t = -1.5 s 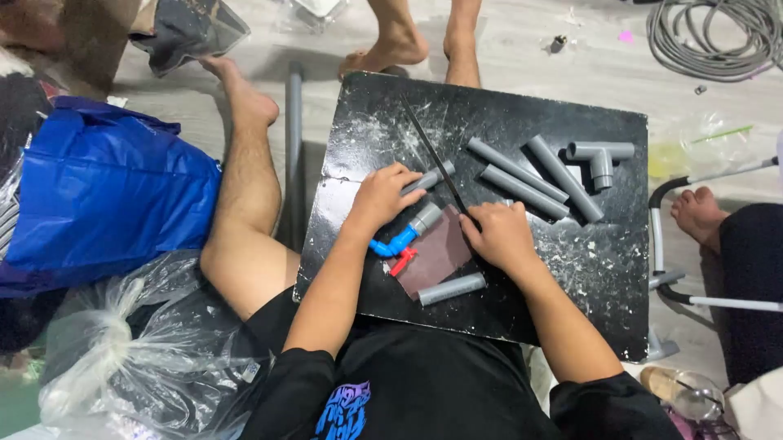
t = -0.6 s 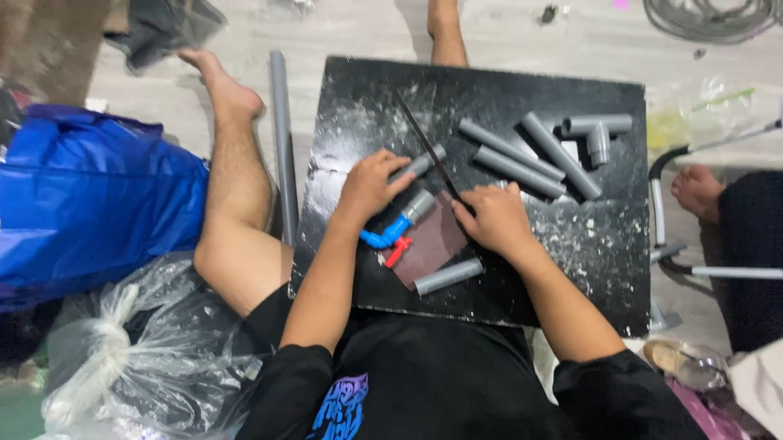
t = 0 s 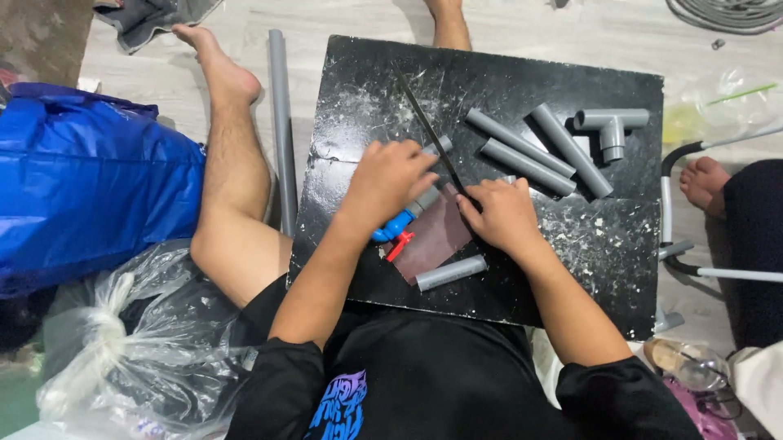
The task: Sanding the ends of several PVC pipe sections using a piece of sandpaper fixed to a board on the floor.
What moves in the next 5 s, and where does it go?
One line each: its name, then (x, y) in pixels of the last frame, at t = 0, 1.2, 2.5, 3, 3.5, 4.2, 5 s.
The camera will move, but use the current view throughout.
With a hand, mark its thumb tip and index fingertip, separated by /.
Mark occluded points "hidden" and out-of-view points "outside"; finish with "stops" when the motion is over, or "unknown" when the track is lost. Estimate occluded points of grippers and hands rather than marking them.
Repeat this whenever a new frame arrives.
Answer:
left hand: (431, 176)/(432, 162) (418, 156)/(408, 144) (417, 171)/(408, 160) (414, 170)/(406, 159) stops
right hand: (460, 199)/(468, 194) (465, 198)/(475, 194) (463, 184)/(464, 169) (461, 187)/(463, 175) stops

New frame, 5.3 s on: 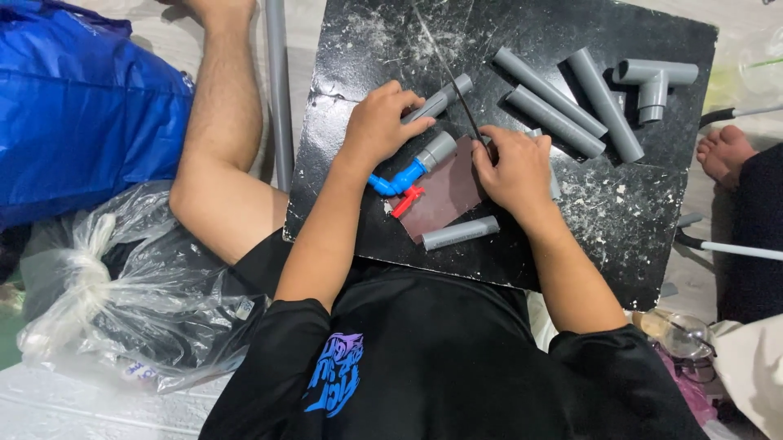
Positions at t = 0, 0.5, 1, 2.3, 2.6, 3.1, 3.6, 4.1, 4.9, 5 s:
left hand: (429, 122)/(419, 108) (429, 123)/(419, 108) (427, 125)/(417, 108) (433, 124)/(423, 107) (430, 133)/(420, 116) (448, 282)/(429, 222) outside outside outside outside
right hand: (478, 146)/(483, 131) (476, 144)/(482, 128) (493, 132)/(495, 112) (492, 143)/(492, 129) (491, 144)/(490, 132) (491, 145)/(489, 130) (485, 142)/(483, 129) (482, 145)/(481, 133) (488, 152)/(488, 140) (487, 152)/(487, 138)

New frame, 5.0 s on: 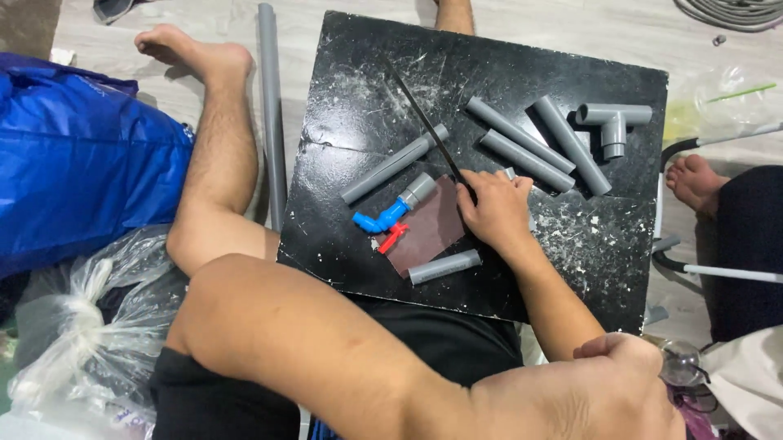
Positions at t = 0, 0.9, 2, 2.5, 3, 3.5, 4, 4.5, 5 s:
left hand: (145, 46)/(146, 41) (139, 51)/(141, 41) (412, 326)/(429, 277) (143, 58)/(149, 54) (153, 56)/(158, 53) (153, 51)/(150, 50) (156, 52)/(151, 54) (160, 48)/(154, 53) (149, 50)/(151, 41)

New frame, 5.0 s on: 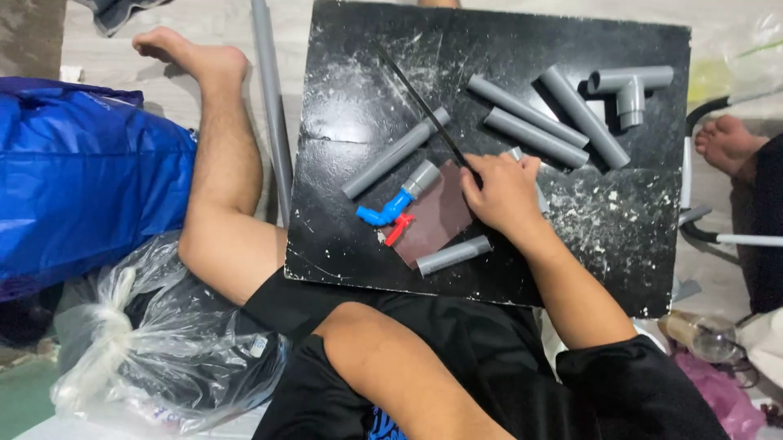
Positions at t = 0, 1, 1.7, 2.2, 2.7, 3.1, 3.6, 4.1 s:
thin metal saw blade: (429, 114) (429, 124) (422, 120) (423, 114) (414, 94) (426, 93) (412, 88) (406, 119)
left hand: (145, 49)/(148, 39) (215, 15)/outside (400, 163)/(399, 155) (400, 165)/(402, 147) (418, 191)/(420, 156) (414, 198)/(412, 167) (410, 213)/(406, 173) (405, 208)/(401, 177)
right hand: (467, 174)/(465, 162) (459, 174)/(461, 165) (458, 172)/(450, 150) (455, 161)/(451, 135) (439, 166)/(440, 133) (422, 187)/(418, 159) (434, 182)/(433, 168) (429, 172)/(424, 152)

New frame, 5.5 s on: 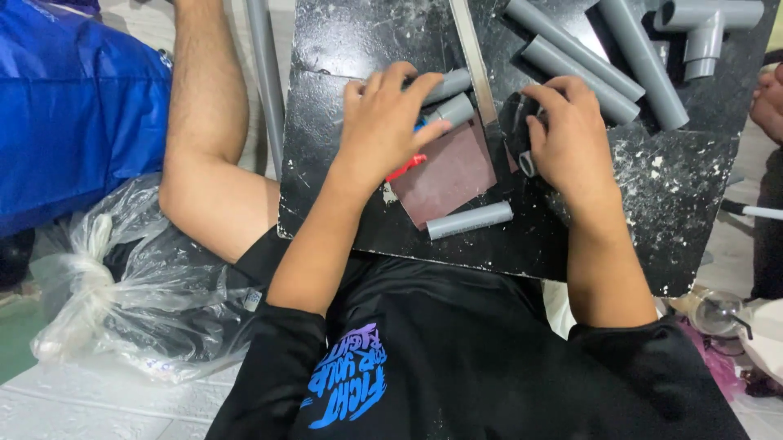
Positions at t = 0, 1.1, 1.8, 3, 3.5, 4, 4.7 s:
grey PVC tee fitting: (551, 142) (552, 137) (517, 133) (476, 160) (478, 169) (484, 150) (489, 159)
left hand: (442, 125)/(435, 76) (445, 133)/(471, 85) (447, 132)/(475, 79) (445, 135)/(476, 76) (444, 140)/(477, 82) (448, 141)/(474, 89) (450, 136)/(473, 81)
right hand: (533, 124)/(526, 92) (548, 105)/(572, 95) (501, 140)/(525, 101) (473, 185)/(446, 132) (477, 187)/(450, 138) (473, 172)/(465, 124) (482, 183)/(465, 137)

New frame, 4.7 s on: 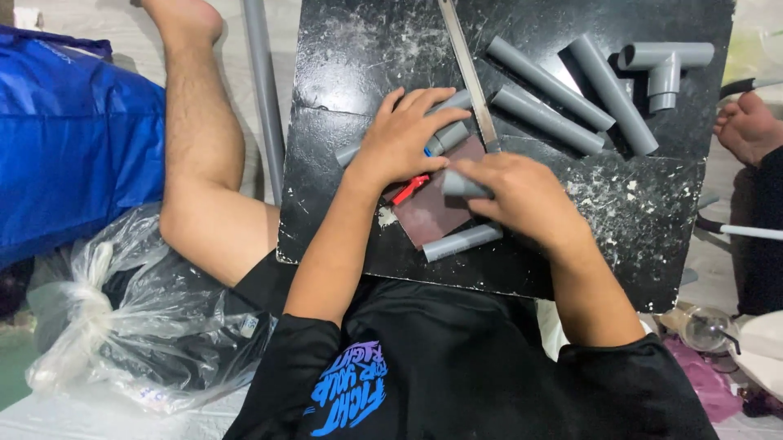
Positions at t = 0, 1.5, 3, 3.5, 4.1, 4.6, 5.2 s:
grey PVC tee fitting: (480, 186) (467, 200) (464, 191) (464, 186) (470, 184) (464, 195) (483, 171)
left hand: (443, 166)/(462, 117) (444, 172)/(463, 126) (416, 183)/(444, 147) (414, 181)/(443, 146) (422, 183)/(446, 144) (423, 185)/(448, 144) (428, 181)/(450, 137)
right hand: (474, 208)/(457, 167) (466, 219)/(442, 184) (460, 213)/(439, 175) (457, 207)/(442, 169) (468, 204)/(450, 165) (456, 213)/(434, 178) (470, 192)/(458, 151)

